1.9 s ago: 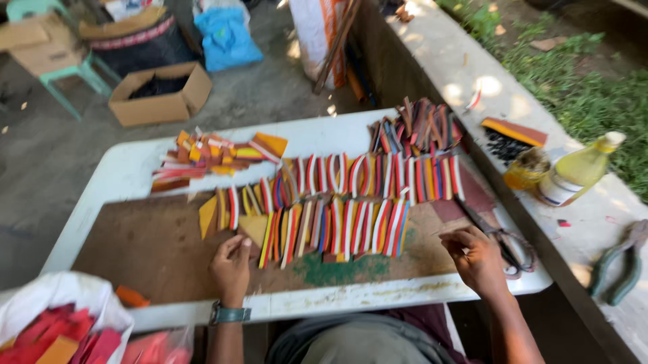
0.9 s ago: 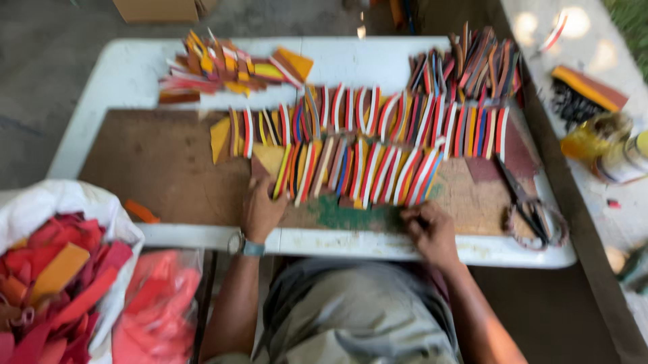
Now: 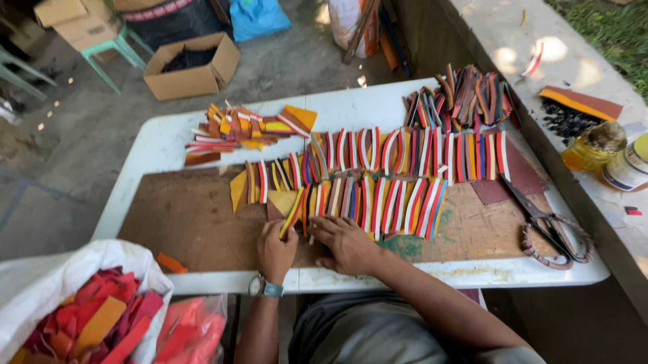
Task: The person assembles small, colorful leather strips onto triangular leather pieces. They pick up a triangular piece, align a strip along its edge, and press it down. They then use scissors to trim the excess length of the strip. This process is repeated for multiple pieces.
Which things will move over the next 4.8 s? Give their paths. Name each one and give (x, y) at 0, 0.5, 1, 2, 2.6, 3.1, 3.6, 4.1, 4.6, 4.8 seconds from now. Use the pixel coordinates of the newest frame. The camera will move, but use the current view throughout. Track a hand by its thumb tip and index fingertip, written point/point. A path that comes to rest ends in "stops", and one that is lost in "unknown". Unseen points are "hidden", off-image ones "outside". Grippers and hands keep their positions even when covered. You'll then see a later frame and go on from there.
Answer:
yellow and brown leather piece: (282, 208) (283, 206) (286, 202) (329, 237) (366, 188) (376, 183) (381, 187) (381, 192) stops
red and yellow leather strip: (293, 212) (297, 211) (294, 204) (327, 211) (401, 185) (415, 190) (415, 191) (411, 195) stops
left hand: (291, 225)/(284, 217) (298, 226)/(284, 214) (283, 220)/(277, 214) (326, 215)/(329, 211) (369, 196)/(380, 185) (385, 198)/(383, 180) (389, 209)/(385, 191) (390, 212)/(386, 194) stops
right hand: (318, 262)/(309, 225) (313, 258)/(307, 217) (311, 253)/(305, 215) (353, 219)/(348, 218) (398, 196)/(390, 193) (410, 200)/(409, 191) (411, 208)/(410, 194) (411, 212)/(410, 193) stops

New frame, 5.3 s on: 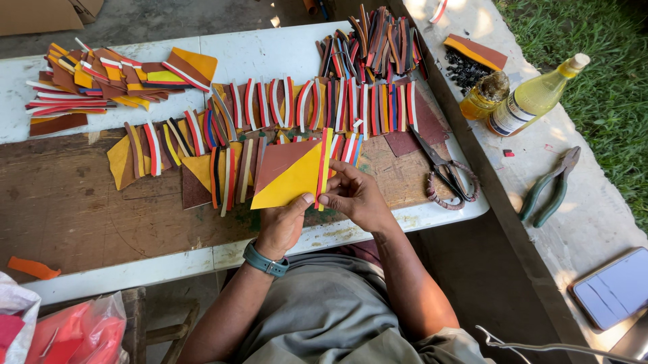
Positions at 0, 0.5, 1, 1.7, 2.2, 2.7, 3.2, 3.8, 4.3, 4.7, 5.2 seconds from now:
yellow and brown leather piece: (290, 174) (289, 174) (293, 177) (299, 189) (307, 198) (302, 184) (307, 182) (306, 182) (296, 195) (303, 196) (305, 193)
red and yellow leather strip: (324, 170) (323, 168) (327, 171) (325, 180) (336, 183) (333, 190) (333, 179) (330, 180) (325, 186) (324, 191) (327, 187)
left hand: (308, 197)/(301, 171) (308, 196)/(301, 169) (309, 197)/(303, 173) (309, 191)/(316, 159) (311, 204)/(315, 179) (309, 184)/(315, 153) (319, 187)/(317, 156) (316, 186)/(306, 164) (303, 192)/(314, 168) (309, 186)/(311, 169) (315, 182)/(313, 160)
right hand: (323, 199)/(323, 162) (321, 197)/(324, 164) (319, 195)/(324, 168) (325, 206)/(325, 177) (335, 196)/(335, 187) (337, 191)/(341, 183) (333, 191)/(334, 179) (329, 193)/(331, 180) (324, 195)/(327, 183) (329, 188)/(328, 174) (328, 182)/(328, 171)

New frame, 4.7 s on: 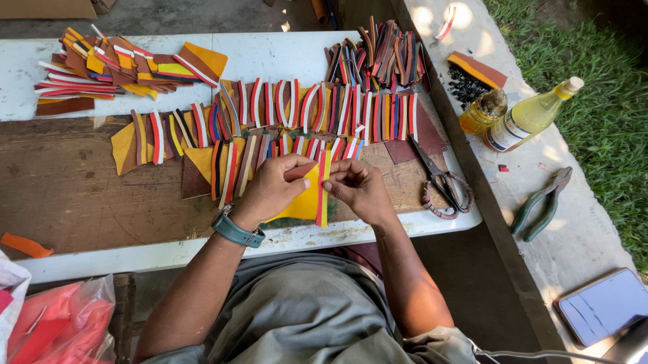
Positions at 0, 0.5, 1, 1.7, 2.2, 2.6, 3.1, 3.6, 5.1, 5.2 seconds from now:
yellow and brown leather piece: (302, 192) (304, 189) (304, 188) (307, 192) (308, 192) (308, 186) (315, 162) (315, 148) stops
red and yellow leather strip: (323, 188) (326, 184) (325, 184) (324, 190) (323, 188) (325, 180) (349, 161) (351, 156) (354, 145) (353, 145)
left hand: (308, 182)/(311, 166) (315, 178)/(314, 157) (313, 180)/(312, 159) (316, 171)/(319, 167) (318, 172)/(318, 170) (316, 166)/(318, 160) (294, 184)/(312, 154) (307, 178)/(312, 155) (327, 174)/(326, 153) (327, 175)/(326, 153)
right hand: (328, 185)/(328, 171) (327, 179)/(328, 169) (327, 182)/(327, 172) (330, 169)/(329, 164) (328, 171)/(328, 167) (329, 176)/(330, 174) (346, 159)/(348, 160) (342, 163)/(343, 168) (343, 181)/(341, 170) (342, 181)/(341, 170)

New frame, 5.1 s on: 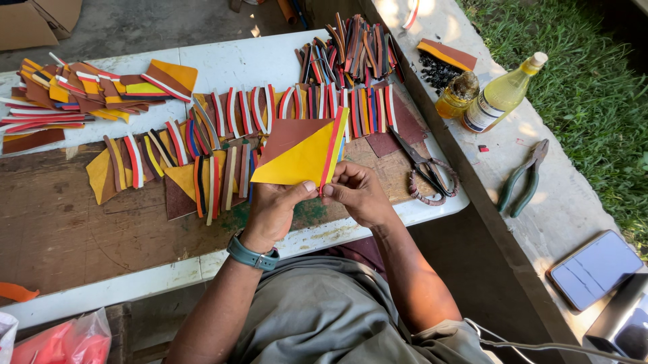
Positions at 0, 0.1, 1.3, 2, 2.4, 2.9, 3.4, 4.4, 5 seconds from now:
yellow and brown leather piece: (296, 153) (296, 154) (327, 191) (362, 194) stops
red and yellow leather strip: (334, 151) (333, 151) (360, 185) (375, 194) stops
left hand: (310, 183)/(308, 162) (310, 183)/(307, 162) (318, 206)/(316, 168) (362, 201)/(364, 178) (362, 201)/(358, 186) (364, 202)/(359, 187) (364, 205)/(369, 176) (363, 201)/(365, 183) (361, 204)/(364, 180)
right hand: (327, 187)/(325, 176) (327, 187)/(325, 177) (358, 180)/(364, 162) (379, 184)/(379, 183) (377, 182)/(377, 178) (378, 182)/(380, 180) (394, 213)/(391, 209) (379, 182)/(381, 181) (387, 237)/(383, 224)

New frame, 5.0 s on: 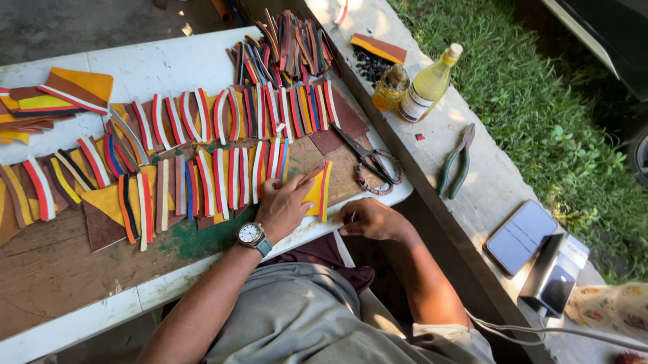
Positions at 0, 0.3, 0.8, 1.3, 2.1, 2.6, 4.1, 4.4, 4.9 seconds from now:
yellow and brown leather piece: (311, 192) (311, 194) (296, 199) (304, 195) (280, 155) (249, 138) (267, 174) (262, 176) (265, 180)
red and yellow leather strip: (325, 191) (330, 187) (318, 189) (317, 188) (304, 182) (259, 168) (236, 164) (232, 173) (235, 181)
scissors with wrapped handles: (364, 156) (364, 156) (364, 156) (364, 156) (364, 156) (370, 155) (316, 162) (327, 157) (330, 154)
left hand: (311, 205)/(312, 180) (302, 195)/(307, 183) (290, 197)/(291, 181) (307, 207)/(298, 178) (301, 194)/(303, 177) (270, 167)/(275, 165) (232, 180)/(232, 184) (226, 178)/(234, 183) (228, 184)/(237, 189)
right hand: (341, 234)/(336, 222) (329, 186)/(329, 183) (325, 185)/(326, 167) (321, 199)/(319, 179) (308, 169)/(309, 162) (385, 178)/(388, 157) (288, 188)/(288, 177) (301, 176)/(306, 165) (305, 173)/(308, 160)

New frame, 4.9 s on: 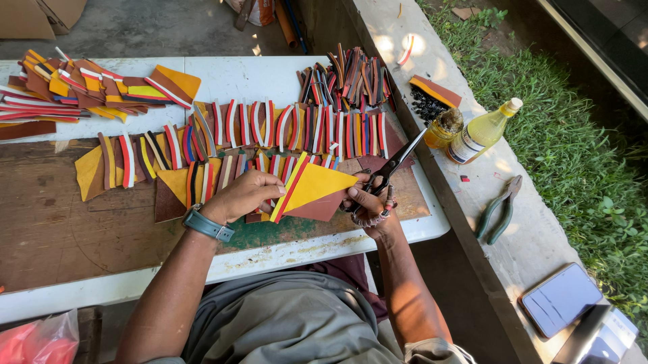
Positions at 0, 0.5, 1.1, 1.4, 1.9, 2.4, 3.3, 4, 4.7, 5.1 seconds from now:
yellow and brown leather piece: (316, 191) (319, 191) (284, 128) (291, 121) (291, 122) (295, 124) (186, 87) (162, 90) stops
red and yellow leather strip: (290, 187) (291, 192) (292, 158) (293, 155) (293, 159) (295, 161) (182, 106) (152, 102) stops
scissors with wrapped handles: (382, 176) (382, 173) (340, 203) (338, 210) (337, 211) (337, 212) (390, 198) (397, 198) stops
left hand: (282, 189)/(288, 195) (292, 210)/(294, 206) (315, 157)/(312, 148) (323, 156)/(317, 148) (324, 156)/(318, 151) (327, 159)/(323, 157) (199, 109)/(199, 106) (127, 132)/(119, 129) (195, 198)/(170, 194) (171, 190)/(169, 192)
right hand: (353, 191)/(357, 180) (353, 183)/(356, 175) (328, 211)/(328, 217) (319, 214)/(329, 220) (320, 212)/(327, 224) (320, 214)/(329, 228) (389, 215)/(396, 206) (375, 208)/(381, 199) (218, 259)/(215, 224) (197, 248)/(201, 205)

